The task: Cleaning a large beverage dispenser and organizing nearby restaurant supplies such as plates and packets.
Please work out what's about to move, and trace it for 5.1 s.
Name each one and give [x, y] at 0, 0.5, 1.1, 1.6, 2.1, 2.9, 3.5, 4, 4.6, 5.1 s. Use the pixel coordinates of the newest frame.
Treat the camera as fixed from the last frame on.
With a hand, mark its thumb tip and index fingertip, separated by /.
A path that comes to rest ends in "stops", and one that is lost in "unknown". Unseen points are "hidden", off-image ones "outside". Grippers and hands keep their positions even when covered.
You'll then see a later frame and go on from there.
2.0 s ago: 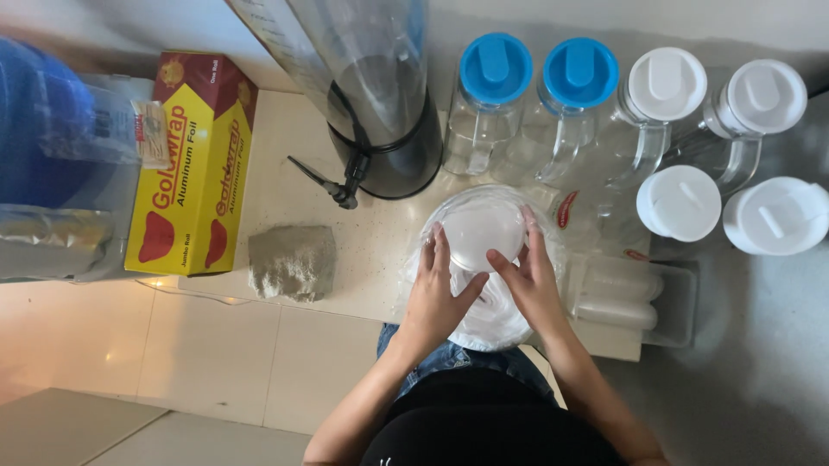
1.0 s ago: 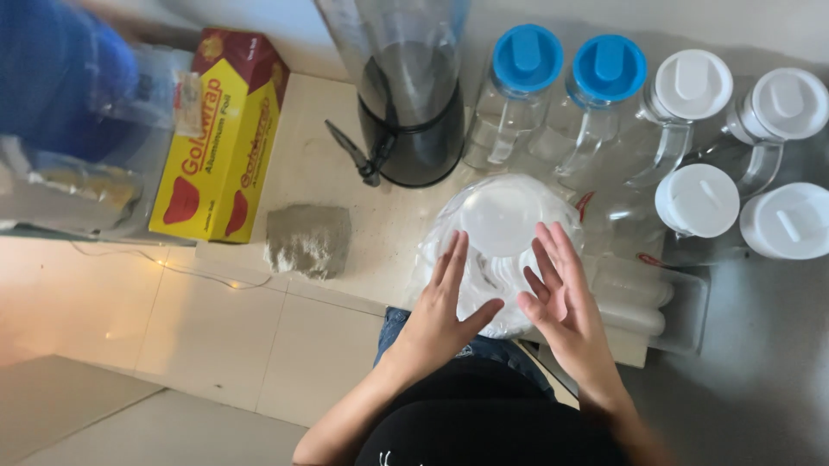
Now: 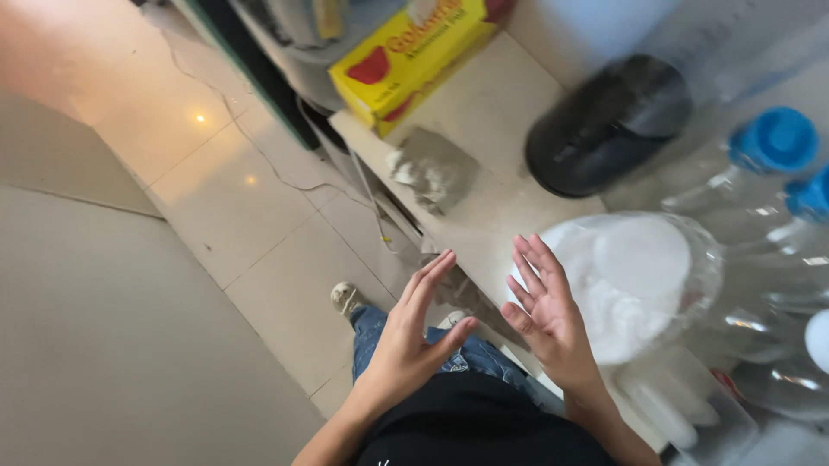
wrapped stack of clear plastic containers with green label: hidden outside outside outside outside outside outside outside outside [239, 105]
left hand: [475, 325]/[452, 253] [261, 214]/[235, 159] [146, 146]/[124, 114] [139, 34]/[134, 3] outside outside outside outside outside [154, 98]/[208, 25]
right hand: [507, 307]/[535, 237] [301, 200]/[322, 135] [172, 129]/[184, 73] [183, 34]/outside outside outside outside outside outside [184, 106]/[246, 99]

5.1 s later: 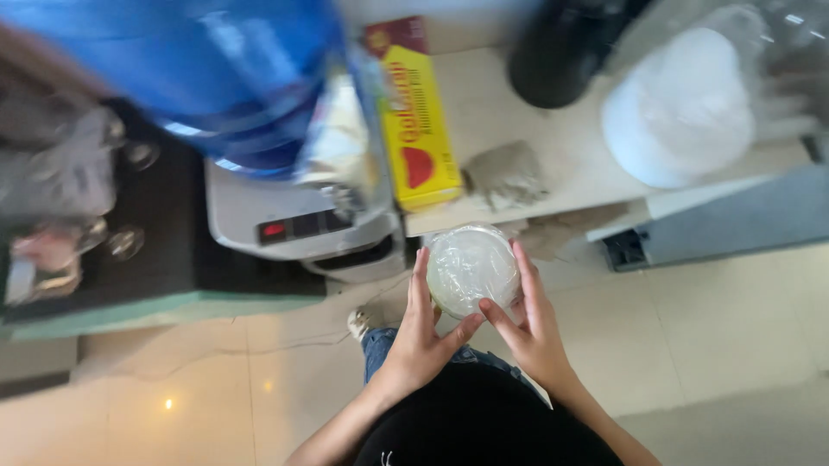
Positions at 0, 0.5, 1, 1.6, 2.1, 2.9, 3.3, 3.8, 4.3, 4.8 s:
wrapped stack of clear plastic containers with green label: [471, 272] [663, 313] [761, 277] [791, 166] [775, 123] [745, 100] [778, 106] [761, 128] [779, 115] [787, 104]
left hand: [480, 322]/[421, 247] [667, 360]/[634, 269] [773, 304]/[739, 229] [807, 174]/[776, 118] [797, 100]/[774, 70] [778, 147]/[780, 132] [815, 140]/[828, 117] [826, 135]/outside outside outside
right hand: [482, 306]/[517, 246] [674, 343]/[715, 311] [774, 295]/[806, 283] [801, 181]/[827, 166] [818, 125]/[810, 110] [791, 89]/[763, 71] [810, 92]/[782, 69] [789, 112]/[766, 95] [785, 134]/[768, 82] [800, 115]/[790, 69]

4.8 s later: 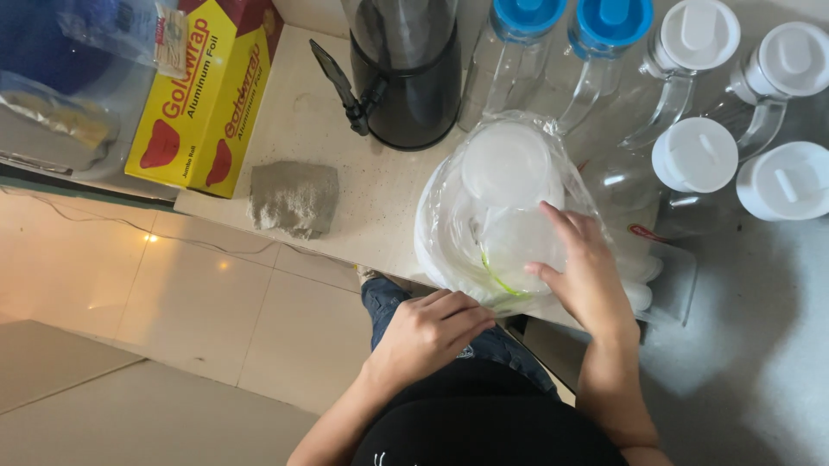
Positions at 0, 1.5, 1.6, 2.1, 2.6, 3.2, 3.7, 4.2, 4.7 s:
wrapped stack of clear plastic containers with green label: [525, 249] [541, 223] stops
silver Del Monte food service pouch: [58, 119] [58, 119] [58, 119] [58, 119] [58, 119] [58, 119] [58, 119] [58, 119] [106, 180]
left hand: [488, 327]/[488, 315] [468, 351]/[471, 331] [465, 356]/[466, 335] [415, 373]/[402, 337] [216, 379]/[146, 346] [37, 382]/outside outside outside outside
right hand: [527, 270]/[545, 205] [472, 308]/[478, 271] [472, 321]/[479, 284] [428, 349]/[425, 308] [221, 356]/[195, 278] [29, 363]/outside outside outside [1, 237]/outside

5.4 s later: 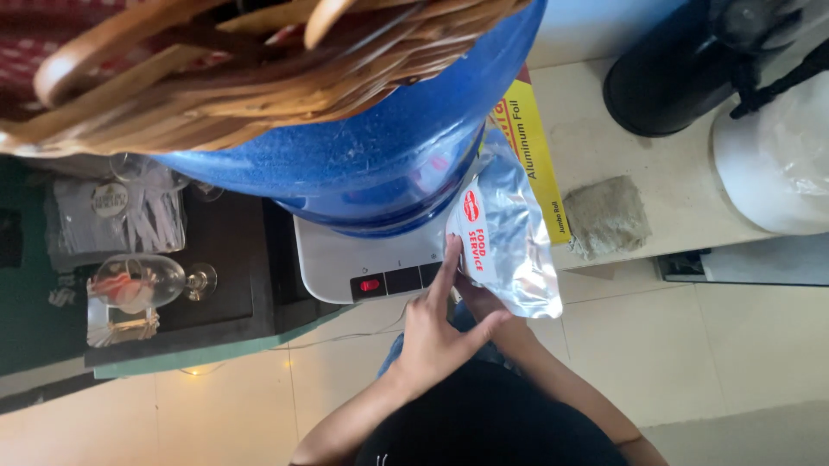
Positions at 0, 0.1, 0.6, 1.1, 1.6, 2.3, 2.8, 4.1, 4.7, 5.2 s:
silver Del Monte food service pouch: [505, 239] [505, 241] [557, 261] [692, 299] [749, 273] [688, 199] [635, 150] [585, 75] [605, 52] [605, 52]
left hand: [505, 319]/[446, 235] [506, 322]/[449, 239] [521, 316]/[510, 257] [641, 305]/[635, 216] [729, 305]/[699, 264] [673, 228]/[641, 189] [622, 174]/[597, 157] [568, 104]/[541, 78] [598, 162]/[561, 127] [595, 195]/[563, 158]
right hand: [457, 280]/[453, 248] [453, 274]/[454, 240] [504, 287]/[510, 268] [625, 330]/[654, 292] [697, 337]/[693, 295] [673, 229]/[667, 195] [620, 182]/[618, 162] [572, 99]/[576, 80] [607, 132]/[672, 70] [604, 196]/[627, 127]

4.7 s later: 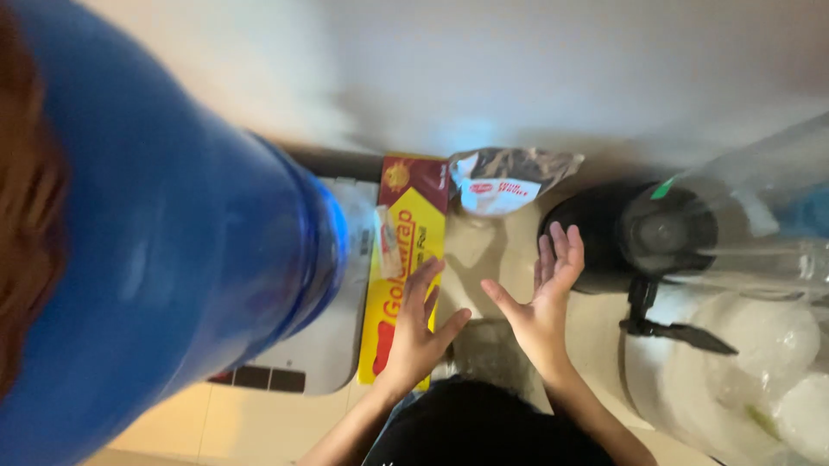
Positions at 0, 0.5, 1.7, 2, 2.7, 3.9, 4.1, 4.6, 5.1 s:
clear bag of toothpicks: [382, 242] [382, 242] [382, 242] [382, 242] [377, 280] [494, 440] [530, 458] outside outside
left hand: [468, 316]/[439, 264] [434, 371]/[407, 321] [399, 357]/[371, 308] [396, 328]/[371, 288] [404, 330]/[375, 282] outside/[501, 452] outside/[533, 463] outside outside
right hand: [485, 285]/[570, 231] [433, 383]/[483, 303] [395, 357]/[426, 289] [391, 317]/[421, 251] [393, 316]/[418, 253] [500, 450]/[545, 401] outside/[577, 447] outside outside

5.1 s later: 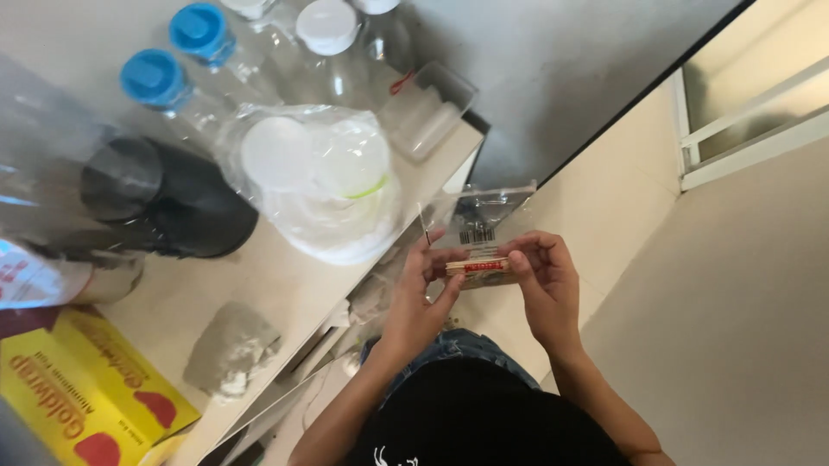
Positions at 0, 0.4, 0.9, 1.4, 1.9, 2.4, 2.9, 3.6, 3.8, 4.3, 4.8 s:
clear bag of toothpicks: [477, 239] [497, 226] [485, 183] [493, 131] [509, 78] [488, 56] [483, 67] [477, 60] [473, 57] [458, 57] [448, 84]
left hand: [461, 277]/[438, 229] [468, 262]/[447, 206] [439, 236]/[402, 179] [470, 188]/[476, 173] [484, 122]/[491, 116] [490, 97]/[466, 94] [499, 89]/[473, 91] [494, 92]/[466, 101] [487, 94]/[460, 105] [475, 109]/[450, 118] [482, 99]/[434, 108]
right hand: [516, 255]/[517, 243] [533, 243]/[538, 223] [495, 227]/[501, 215] [508, 173]/[515, 161] [527, 118]/[532, 110] [504, 81]/[500, 79] [505, 84]/[500, 87] [508, 100]/[511, 78] [503, 97]/[507, 73] [469, 65]/[475, 57] [463, 77]/[465, 71]

